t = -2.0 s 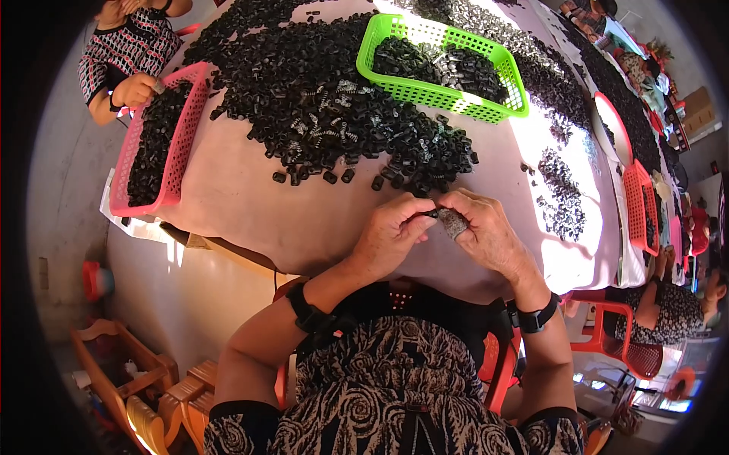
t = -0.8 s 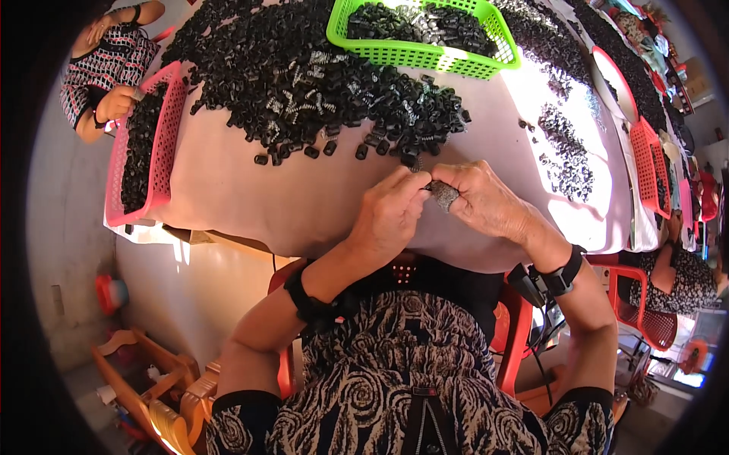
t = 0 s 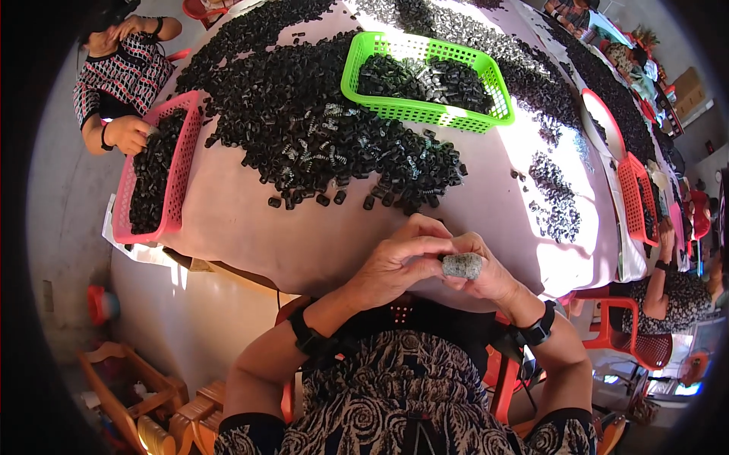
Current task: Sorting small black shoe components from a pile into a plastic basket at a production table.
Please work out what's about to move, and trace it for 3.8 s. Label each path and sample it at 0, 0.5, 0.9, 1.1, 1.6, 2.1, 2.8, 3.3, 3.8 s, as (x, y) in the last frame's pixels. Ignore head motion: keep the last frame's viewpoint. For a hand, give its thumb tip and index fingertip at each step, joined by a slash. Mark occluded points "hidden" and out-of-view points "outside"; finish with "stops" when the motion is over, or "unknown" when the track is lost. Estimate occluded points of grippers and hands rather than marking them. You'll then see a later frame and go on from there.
small black plastic buckle: hidden hidden hidden hidden hidden (439, 222) (421, 224) (398, 204) (397, 204)
left hand: (440, 270)/(451, 250) (375, 202)/(377, 183) (373, 216)/(379, 189) (385, 219)/(402, 196) (390, 222)/(409, 196) (416, 236)/(425, 215) (417, 236)/(420, 217) (396, 211)/(401, 197) (397, 212)/(401, 199)
right hand: (438, 265)/(431, 277) (484, 101)/(482, 141) (442, 208)/(449, 205) (439, 224)/(435, 211) (457, 217)/(452, 206) (445, 232)/(441, 216) (429, 233)/(430, 220) (432, 228)/(419, 210) (464, 204)/(456, 191)

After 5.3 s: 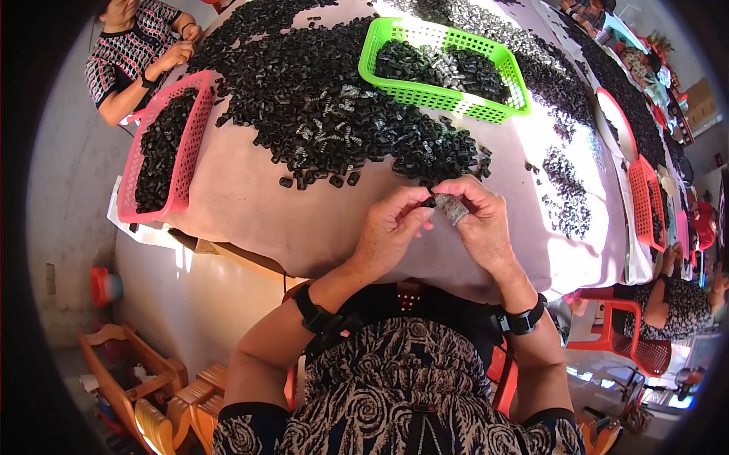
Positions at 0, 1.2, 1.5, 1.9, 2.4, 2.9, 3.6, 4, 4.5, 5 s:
right hand: (446, 203)/(440, 189) (449, 216)/(441, 191) (469, 211)/(460, 191) (468, 200)/(460, 185) (455, 198)/(456, 189) (462, 192)/(454, 180) (476, 208)/(461, 191) (471, 216)/(452, 193) (465, 215)/(449, 196) (456, 209)/(450, 197)

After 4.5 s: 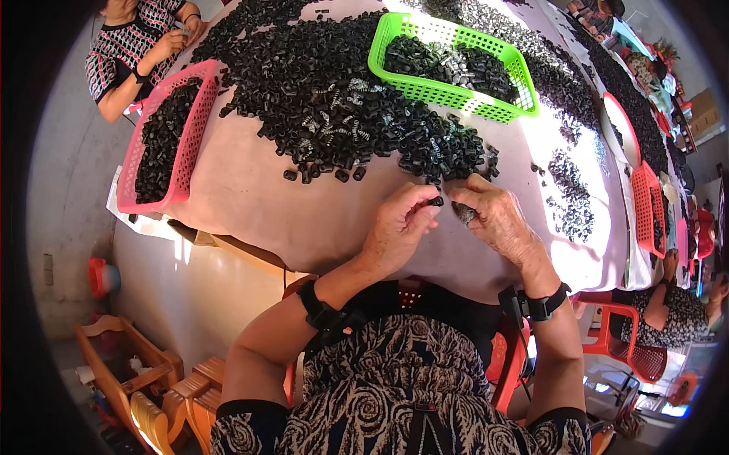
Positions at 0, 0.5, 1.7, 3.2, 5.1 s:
small black plastic buckle: (435, 201) (437, 203) (441, 211) (463, 247) hidden
small black buckle insert: (453, 204) (453, 202) (447, 211) (466, 247) hidden
left hand: (432, 209)/(438, 197) (433, 211)/(438, 199) (437, 217)/(444, 205) (457, 254)/(469, 241) (422, 201)/(425, 188)
right hand: (471, 214)/(456, 195) (463, 208)/(457, 196) (464, 222)/(459, 209) (466, 252)/(448, 248) (481, 198)/(476, 186)

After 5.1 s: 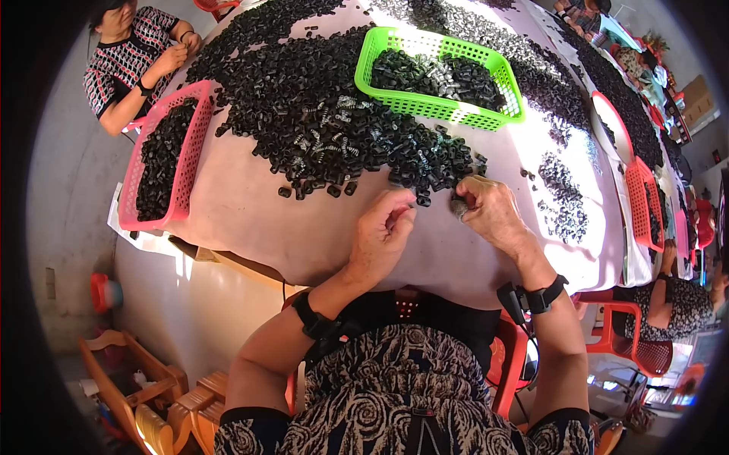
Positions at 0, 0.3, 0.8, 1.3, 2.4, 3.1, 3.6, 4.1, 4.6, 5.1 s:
small black plastic buckle: hidden (451, 202) (431, 213) (429, 222) (435, 228) (436, 225) (433, 221) (432, 222) (419, 207) (417, 205)
left hand: (412, 213)/(413, 199) (413, 214)/(417, 201) (427, 230)/(433, 205) (430, 229)/(438, 219) (433, 235)/(441, 226) (435, 234)/(440, 221) (430, 227)/(435, 216) (429, 227)/(435, 217) (418, 216)/(422, 205) (416, 213)/(418, 200)
right hand: (470, 206)/(465, 195) (462, 209)/(464, 201) (439, 221)/(438, 216) (500, 212)/(498, 202) (496, 219)/(493, 211) (455, 231)/(451, 221) (451, 231)/(446, 214) (450, 227)/(448, 217) (472, 209)/(461, 185) (465, 214)/(446, 194)

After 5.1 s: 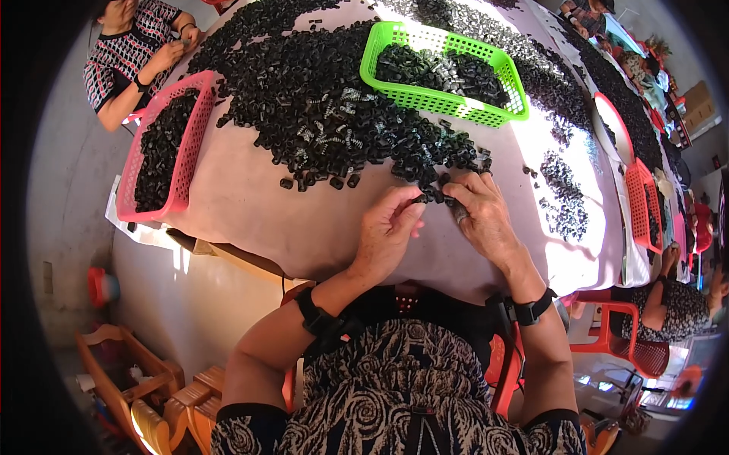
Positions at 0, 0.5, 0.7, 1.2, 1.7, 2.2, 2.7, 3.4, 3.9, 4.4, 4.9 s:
small black plastic buckle: (420, 199) (419, 201) (421, 200) (424, 203) (431, 207) (431, 208) (435, 215) (431, 211) (443, 223) (447, 236) hidden
small black buckle insert: hidden (455, 199) (455, 199) (453, 203) (439, 201) (437, 204) (441, 215) (436, 212) (448, 224) (452, 236) hidden
left hand: (419, 207)/(421, 194) (420, 207)/(423, 194) (420, 208)/(423, 195) (421, 210)/(427, 196) (426, 214)/(431, 200) (429, 216)/(432, 207) (429, 221)/(436, 210) (426, 216)/(435, 205) (439, 228)/(447, 215) (447, 245)/(455, 231) (423, 216)/(428, 195)
right hand: (467, 209)/(449, 188) (491, 206)/(486, 184) (493, 205)/(489, 185) (467, 207)/(454, 192) (446, 205)/(444, 194) (443, 211)/(441, 200) (451, 219)/(450, 209) (455, 225)/(444, 210) (459, 218)/(454, 224) (451, 237)/(445, 249) (490, 138)/(483, 170)

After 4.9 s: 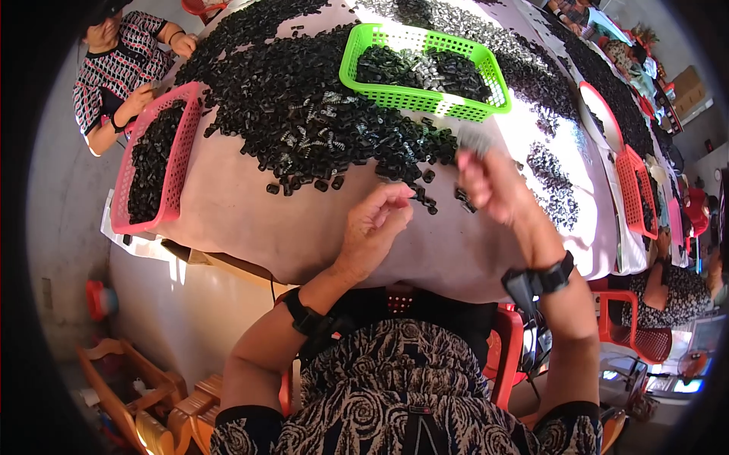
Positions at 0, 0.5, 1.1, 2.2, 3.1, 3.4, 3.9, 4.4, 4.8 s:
small black plastic buckle: hidden (469, 207) (469, 207) (462, 207) (426, 215) (424, 215) (413, 209) stops
left hand: (407, 213)/(411, 192) (409, 213)/(413, 201) (410, 216)/(415, 206) (414, 219)/(420, 207) (424, 227)/(421, 199) (421, 225)/(422, 202) (413, 217)/(421, 204) stops
right hand: (470, 132)/(465, 164) (484, 187)/(482, 186) (485, 212)/(477, 193) (471, 216)/(471, 203) (435, 222)/(430, 208) (435, 222)/(430, 209) (481, 194)/(479, 184) (474, 212)/(471, 203) (473, 219)/(468, 209)

